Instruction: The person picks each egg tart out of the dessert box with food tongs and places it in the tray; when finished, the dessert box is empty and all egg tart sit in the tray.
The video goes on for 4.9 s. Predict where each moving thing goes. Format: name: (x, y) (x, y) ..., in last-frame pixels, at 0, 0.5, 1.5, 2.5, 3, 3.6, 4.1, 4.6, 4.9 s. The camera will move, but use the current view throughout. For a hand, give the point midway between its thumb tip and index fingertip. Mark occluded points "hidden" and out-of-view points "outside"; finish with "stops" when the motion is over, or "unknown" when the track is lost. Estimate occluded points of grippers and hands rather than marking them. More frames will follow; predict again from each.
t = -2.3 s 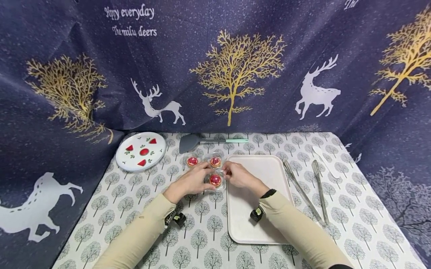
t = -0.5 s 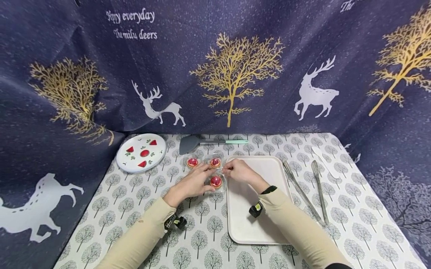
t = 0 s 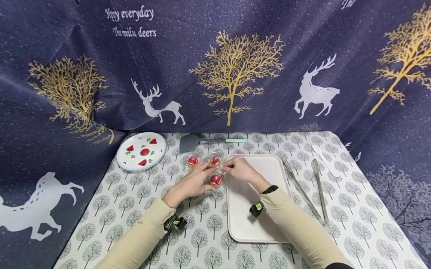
clear plastic dome lid: (215, 179) (216, 178) (216, 175) (216, 175) (216, 175) (216, 177) (215, 180) (216, 186) (216, 190)
left hand: (215, 179) (215, 178) (215, 177) (217, 178) (215, 179) (213, 184) (212, 182) (211, 185) (210, 189)
right hand: (222, 172) (222, 171) (221, 175) (221, 177) (222, 178) (220, 182) (221, 184) (220, 188) (220, 192)

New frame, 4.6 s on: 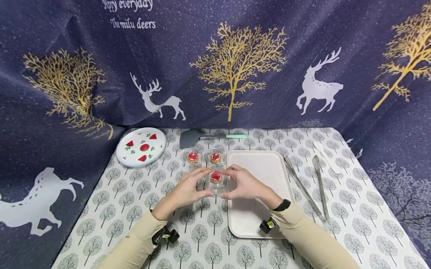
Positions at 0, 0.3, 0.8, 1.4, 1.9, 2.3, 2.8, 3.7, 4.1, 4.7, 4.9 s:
clear plastic dome lid: (216, 182) (216, 187) (216, 191) (216, 195) (216, 196) (216, 199) stops
left hand: (212, 182) (211, 186) (211, 192) (213, 195) (213, 196) (213, 198) (212, 199) (212, 196) (213, 188) (212, 177) (211, 172)
right hand: (220, 185) (220, 189) (218, 193) (217, 195) (216, 196) (217, 198) (218, 199) (219, 194) (219, 180) (220, 163) (220, 159)

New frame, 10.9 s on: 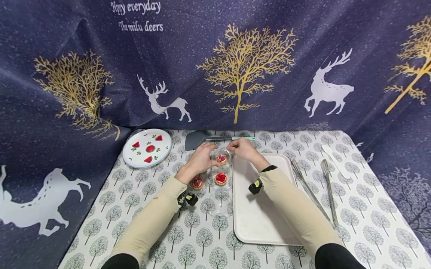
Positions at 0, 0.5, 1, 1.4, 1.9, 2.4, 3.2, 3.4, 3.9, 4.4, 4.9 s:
clear plastic dome lid: (222, 157) (222, 157) (223, 159) (222, 159) (221, 162) (222, 167) (222, 172) (222, 173) (222, 175) (223, 177) (223, 181)
left hand: (219, 156) (220, 156) (221, 159) (220, 161) (220, 163) (221, 167) (222, 172) (222, 173) (221, 176) (221, 181) (220, 182)
right hand: (226, 148) (227, 147) (228, 151) (228, 154) (228, 159) (229, 166) (229, 172) (229, 173) (229, 177) (231, 180) (231, 184)

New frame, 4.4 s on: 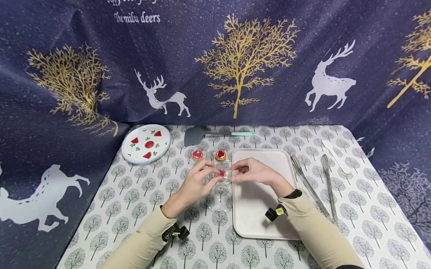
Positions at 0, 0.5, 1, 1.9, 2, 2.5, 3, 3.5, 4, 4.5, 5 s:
clear plastic dome lid: (222, 173) (222, 177) (222, 186) (221, 206) (220, 209) (219, 215) (219, 220) (219, 225) stops
left hand: (220, 177) (220, 178) (216, 184) (217, 207) (217, 210) (215, 217) (215, 222) (215, 227) stops
right hand: (231, 176) (230, 180) (228, 186) (225, 210) (225, 212) (223, 218) (224, 222) (224, 227) stops

